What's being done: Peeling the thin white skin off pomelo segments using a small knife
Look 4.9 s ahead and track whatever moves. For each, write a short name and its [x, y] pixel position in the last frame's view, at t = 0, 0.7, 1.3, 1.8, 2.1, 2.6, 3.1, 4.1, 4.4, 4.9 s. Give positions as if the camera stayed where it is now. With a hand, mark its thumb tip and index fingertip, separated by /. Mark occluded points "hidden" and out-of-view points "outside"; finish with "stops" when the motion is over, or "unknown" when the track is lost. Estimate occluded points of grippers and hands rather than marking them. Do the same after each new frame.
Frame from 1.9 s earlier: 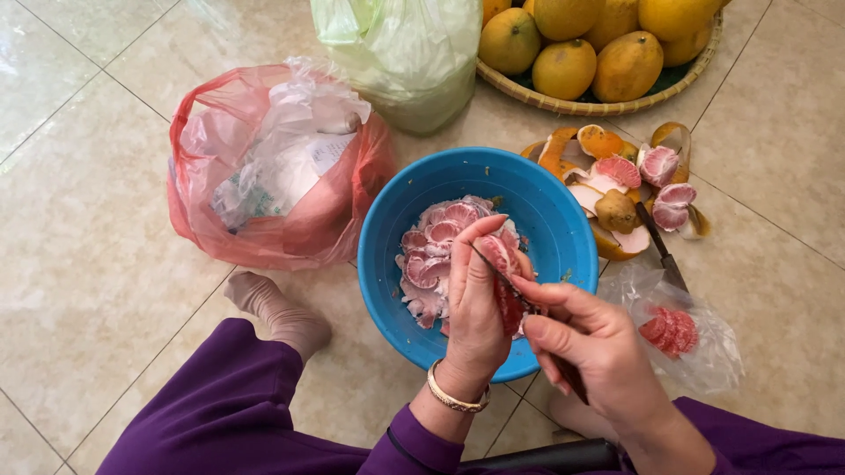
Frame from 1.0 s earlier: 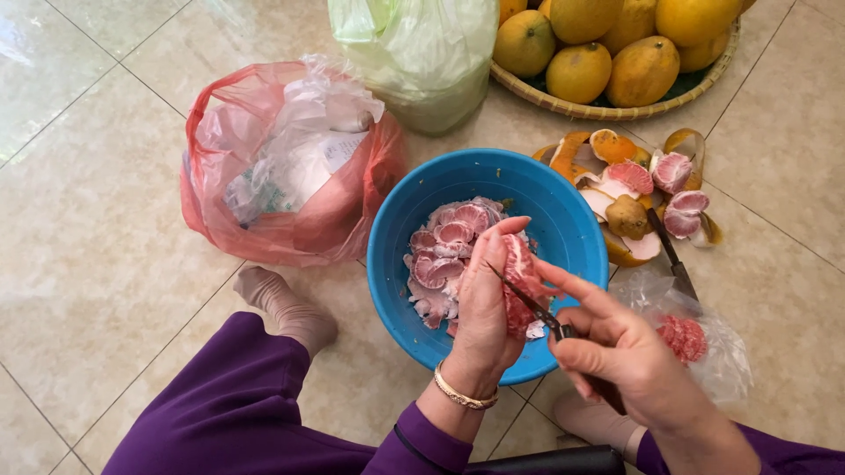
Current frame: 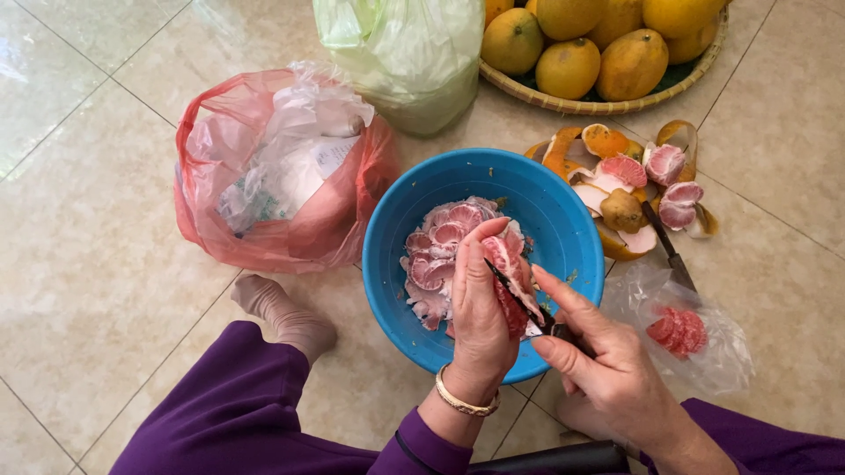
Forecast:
small dark paring knife: [547, 322] [545, 312] [584, 309] [571, 322] [569, 320] [567, 310] [573, 299] [549, 307] [658, 330] [656, 332]
red pomelo segment: [510, 280] [523, 289] [534, 297] [528, 290] [535, 299] [541, 305] [544, 305] [528, 287] [634, 303] [675, 324]
left hand: [477, 249]/[505, 224] [491, 262]/[511, 234] [516, 266]/[530, 242] [508, 269]/[519, 230] [520, 279]/[532, 254] [531, 287]/[543, 260] [548, 289]/[555, 271] [527, 266]/[535, 253] [605, 281]/[586, 253] [621, 344]/[602, 323]
right hand: [543, 354]/[535, 281] [537, 343]/[539, 276] [592, 316]/[554, 276] [569, 341]/[541, 270] [567, 341]/[544, 267] [564, 345]/[550, 280] [572, 329]/[564, 284] [527, 301]/[529, 280] [640, 307]/[641, 289] [674, 323]/[682, 323]

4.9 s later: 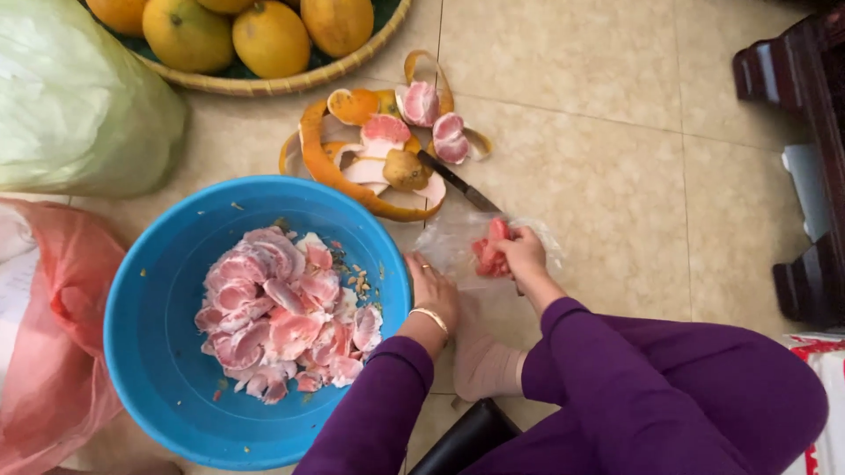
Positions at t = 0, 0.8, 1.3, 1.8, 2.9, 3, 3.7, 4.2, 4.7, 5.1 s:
small dark paring knife: [470, 279] [487, 260] [484, 277] [493, 225] [344, 305] [339, 312] [296, 369] [254, 425] [246, 400] [230, 391]
red pomelo segment: [496, 243] [486, 252] [473, 248] hidden hidden hidden hidden hidden hidden hidden
pink pomelo segment: hidden hidden hidden hidden [132, 390] [130, 397] [195, 364] [176, 385] [211, 384] [219, 391]
left hand: [458, 293]/[438, 279] [447, 283]/[433, 267] [447, 297]/[444, 275] [253, 327]/[239, 308] [72, 378]/[84, 365] [77, 380]/[103, 370] [153, 351]/[175, 365] [129, 381]/[159, 373] [164, 375]/[193, 352] [157, 368]/[194, 363]
right hand: [494, 244]/[503, 237] [479, 270]/[482, 261] [467, 254]/[478, 241] [489, 204]/[504, 177] [316, 287]/[308, 241] [320, 296]/[318, 252] [282, 399]/[255, 348] [267, 452]/[230, 395] [253, 425]/[213, 369] [237, 413]/[192, 351]

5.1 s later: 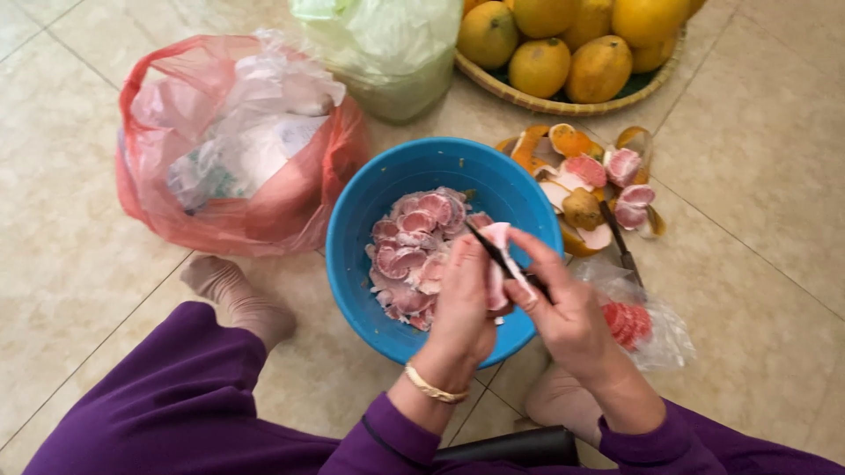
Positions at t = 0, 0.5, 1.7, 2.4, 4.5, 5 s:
small dark paring knife: [515, 268] [564, 300] [498, 280] [505, 256] hidden hidden
pink pomelo segment: [496, 267] [495, 272] [440, 241] [449, 246] [473, 242] [495, 237]
left hand: [476, 229]/[491, 241] [488, 234]/[501, 227] [411, 214]/[441, 219] [414, 217]/[441, 230] [460, 230]/[467, 213] unknown
right hand: [510, 284]/[510, 230] [552, 270]/[537, 230] [480, 279]/[484, 271] [477, 266]/[481, 259] [495, 281]/[506, 253] unknown

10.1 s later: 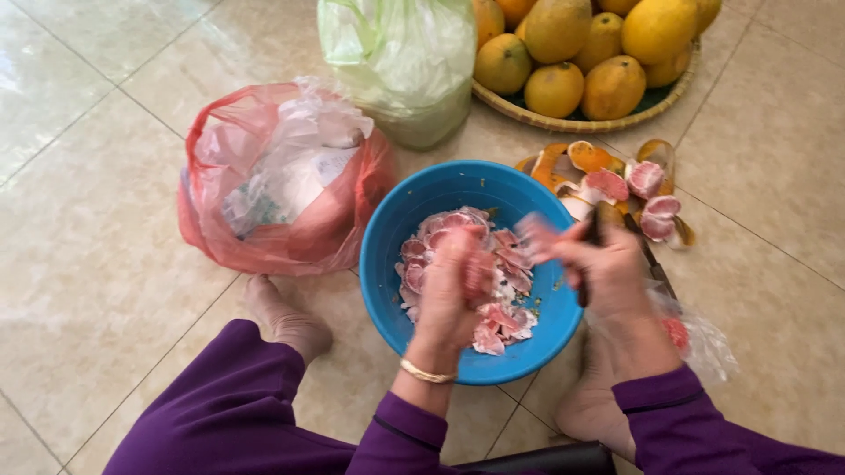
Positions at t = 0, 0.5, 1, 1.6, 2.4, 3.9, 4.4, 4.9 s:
small dark paring knife: [588, 251] [542, 281] [534, 265] [539, 264] [565, 258] [545, 273] [544, 278] [541, 278]
pink pomelo segment: [477, 268] [459, 250] [492, 265] [495, 270] [504, 269] [500, 268] [488, 271] [495, 273]
left hand: [459, 230]/[472, 224] [441, 235]/[446, 211] [473, 242]/[480, 235] [479, 244]/[495, 245] [488, 248]/[500, 241] [480, 247]/[494, 237] [468, 247]/[485, 242] [476, 250]/[493, 243]
right hand: [551, 244]/[573, 250] [535, 271]/[535, 226] [499, 270]/[505, 264] [514, 277]/[514, 265] [530, 267]/[534, 263] [515, 286]/[520, 277] [512, 292]/[523, 287] [511, 292]/[515, 284]

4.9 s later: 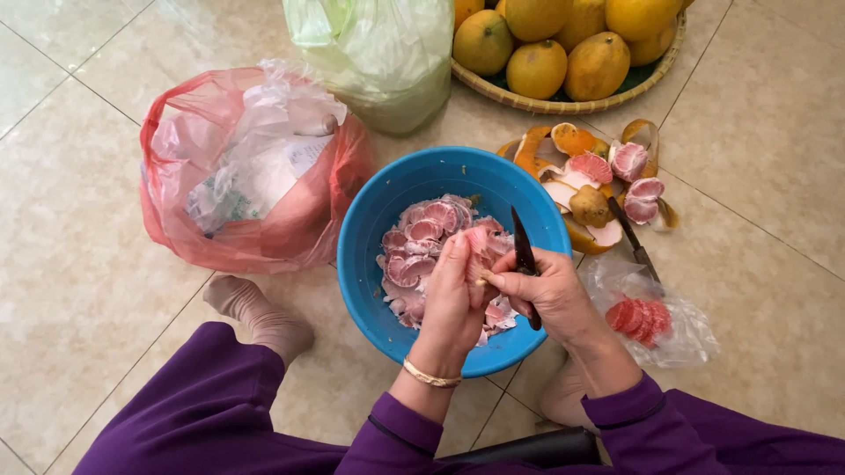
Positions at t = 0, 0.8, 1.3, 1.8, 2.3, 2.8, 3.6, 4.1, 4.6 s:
small dark paring knife: [526, 267] [525, 268] [521, 268] [524, 272] [523, 280] [517, 281] [521, 293] [538, 318] [492, 311]
pink pomelo segment: [478, 263] [478, 258] [472, 261] [466, 261] [461, 259] [466, 260] [448, 253] [441, 253] [439, 254]
left hand: [458, 240]/[476, 232] [456, 237]/[473, 225] [449, 239]/[466, 232] [443, 238]/[460, 229] [435, 235]/[458, 222] [443, 240]/[464, 227] [416, 231]/[436, 225] [419, 225]/[435, 210] [408, 227]/[448, 240]
right hand: [495, 282]/[500, 273] [495, 284]/[495, 274] [496, 286]/[494, 274] [495, 287]/[497, 279] [493, 286]/[499, 286] [488, 296]/[489, 287] [497, 301]/[495, 276] [524, 287]/[518, 236] [490, 332]/[488, 279]

